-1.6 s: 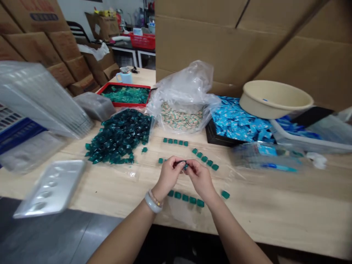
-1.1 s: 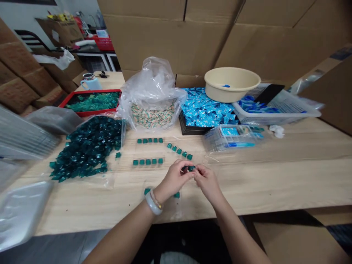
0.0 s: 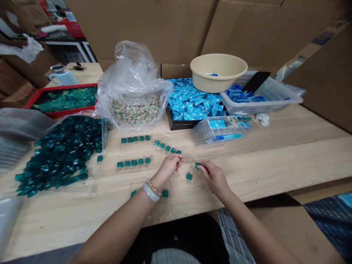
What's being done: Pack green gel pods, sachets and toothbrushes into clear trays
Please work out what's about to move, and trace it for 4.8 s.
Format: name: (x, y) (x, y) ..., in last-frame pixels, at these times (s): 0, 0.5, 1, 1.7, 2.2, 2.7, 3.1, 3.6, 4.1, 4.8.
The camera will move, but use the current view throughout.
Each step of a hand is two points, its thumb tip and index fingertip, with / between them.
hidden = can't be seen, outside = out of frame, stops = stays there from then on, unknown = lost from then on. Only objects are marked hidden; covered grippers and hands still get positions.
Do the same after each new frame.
green gel pod: (197, 166) (193, 172) stops
green gel pod: hidden (181, 166) (188, 169) (191, 175) (187, 174) (134, 163) (198, 169) (194, 164) stops
green gel pod: (100, 158) (100, 158) (100, 158) (100, 158) (100, 158) (100, 158) (100, 158) (100, 158) (100, 159) (93, 166)
left hand: (183, 162)/(187, 161) (182, 169)/(185, 162) (185, 172)/(193, 164) (188, 175)/(197, 172) (192, 174)/(193, 175) (140, 164)/(143, 165) (196, 173)/(199, 179) (195, 179)/(199, 175) (93, 163)/(97, 158) (88, 166)/(95, 164)
right hand: (198, 167)/(195, 166) (194, 169)/(192, 169) (191, 168)/(193, 169) (191, 176)/(193, 178) (198, 165)/(200, 174) (128, 167)/(123, 159) (202, 173)/(199, 168) (198, 166)/(193, 166) (112, 157)/(113, 160) (100, 159)/(95, 158)

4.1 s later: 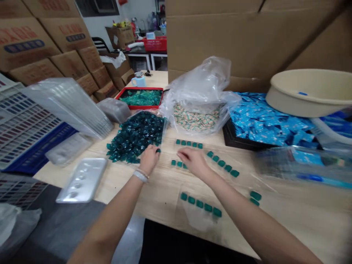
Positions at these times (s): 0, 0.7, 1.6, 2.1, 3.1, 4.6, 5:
green gel pod: hidden (166, 153) (258, 188) (257, 192) stops
green gel pod: (158, 150) (156, 154) (253, 187) (270, 190) (291, 202) (317, 221) (317, 221)
left hand: (156, 152)/(158, 149) (159, 154)/(162, 154) (253, 190)/(260, 190) (266, 189)/(267, 194) (274, 197)/(267, 204) unknown
right hand: (179, 153)/(177, 156) (165, 151)/(161, 149) (270, 191)/(260, 185) (278, 198)/(270, 185) (285, 207)/(279, 202) (306, 253)/(292, 235) (258, 261)/(263, 237)

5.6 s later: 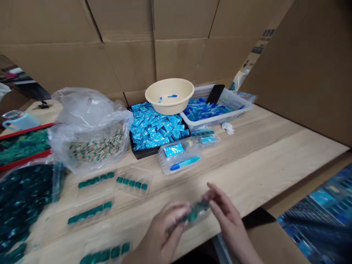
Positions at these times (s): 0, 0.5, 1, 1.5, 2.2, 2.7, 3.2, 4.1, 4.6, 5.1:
clear tray of green pods: (195, 211) (180, 152) (197, 177) (195, 197) stops
clear tray of green pods: (133, 183) (133, 183) (133, 183) (133, 184) (159, 193) (179, 151) (181, 150) (182, 155) (182, 156) (191, 154)
clear tray with blue sachet and pen: (180, 155) (181, 153) (197, 175) (194, 195) stops
clear tray with red sachet and pen: hidden hidden (180, 155) (180, 155) (180, 155) (180, 155) (180, 155) (182, 154) (181, 154) (189, 151)
left hand: (180, 224)/(191, 208) (169, 161)/(165, 153) (185, 192)/(179, 177) (147, 204)/(148, 200) (143, 206)/(139, 190) (171, 160)/(166, 155) (169, 157)/(166, 155) (168, 155)/(163, 150) (169, 156)/(165, 155) (176, 152)/(171, 142)
right hand: (213, 200)/(211, 183) (194, 145)/(191, 147) (217, 170)/(213, 163) (198, 190)/(198, 180) (178, 197)/(173, 188) (193, 147)/(195, 152) (195, 144)/(194, 145) (198, 153)/(203, 156) (194, 150)/(192, 150) (204, 145)/(208, 141)

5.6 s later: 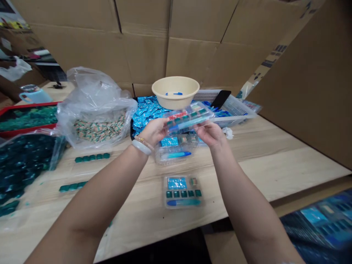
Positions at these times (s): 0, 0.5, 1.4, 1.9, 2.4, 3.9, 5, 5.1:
clear tray of green pods: (187, 119) (178, 189) (182, 195) (182, 195) (182, 195) (182, 195) hidden hidden
clear tray of green pods: (72, 230) (72, 230) (85, 234) (92, 243) (174, 149) (185, 174) (187, 195) (187, 195)
clear tray with red sachet and pen: (186, 119) (178, 186) (182, 188) stops
clear tray with blue sachet and pen: (175, 147) (175, 147) (175, 147) (175, 147) (174, 146) (184, 170) (184, 192) (184, 192)
left hand: (172, 121)/(174, 117) (161, 174)/(160, 166) (68, 228)/(71, 213) outside/(66, 250) (164, 145)/(160, 145) (168, 168)/(167, 163) (185, 140)/(185, 139) (185, 137)/(184, 139)
right hand: (199, 120)/(203, 109) (190, 139)/(189, 137) (134, 194)/(134, 202) (119, 243)/(104, 240) (186, 144)/(188, 146) unknown

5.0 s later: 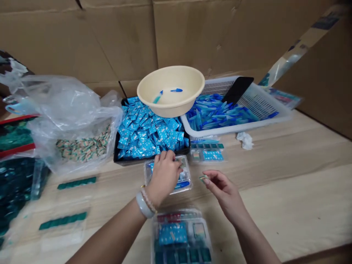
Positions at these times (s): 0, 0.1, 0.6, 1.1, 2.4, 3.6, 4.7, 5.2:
clear tray of green pods: (63, 223) (63, 223) (63, 223) (63, 223) (63, 223) (63, 223) (63, 240) (49, 260)
small beige square packet: (203, 177) (201, 173) (186, 161) (187, 162) (180, 161) hidden hidden hidden
left hand: (182, 169)/(182, 167) (182, 165)/(181, 167) (181, 160)/(184, 163) (180, 157)/(181, 159) (181, 182)/(177, 159) (162, 178)/(159, 154) outside outside
right hand: (205, 180)/(204, 175) (204, 175)/(204, 172) (188, 164)/(183, 158) (190, 164)/(185, 164) (185, 160)/(182, 160) (165, 151)/(166, 154) outside/(65, 256) outside

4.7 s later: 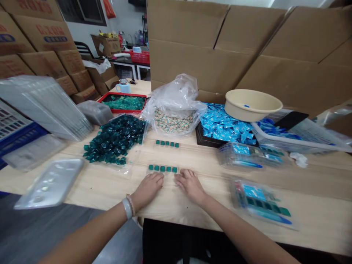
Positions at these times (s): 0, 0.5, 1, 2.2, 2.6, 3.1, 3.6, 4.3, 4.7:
clear tray of green pods: (163, 171) (166, 175) (201, 166) (280, 134) (293, 191) (270, 201) stops
clear tray with blue sachet and pen: (244, 155) (244, 155) (244, 155) (276, 132) (289, 189) (268, 198) stops
left hand: (162, 186)/(165, 182) (163, 188)/(166, 186) (196, 170)/(198, 168) (267, 125)/(258, 118) (277, 174)/(266, 166) (264, 166)/(259, 157) (256, 151)/(258, 151) stops
right hand: (177, 183)/(174, 177) (177, 168)/(177, 171) (219, 171)/(212, 168) (298, 132)/(294, 131) (309, 176)/(298, 173) (290, 168)/(283, 163) (263, 147)/(260, 148) (259, 148)/(256, 149) (263, 146)/(261, 148)

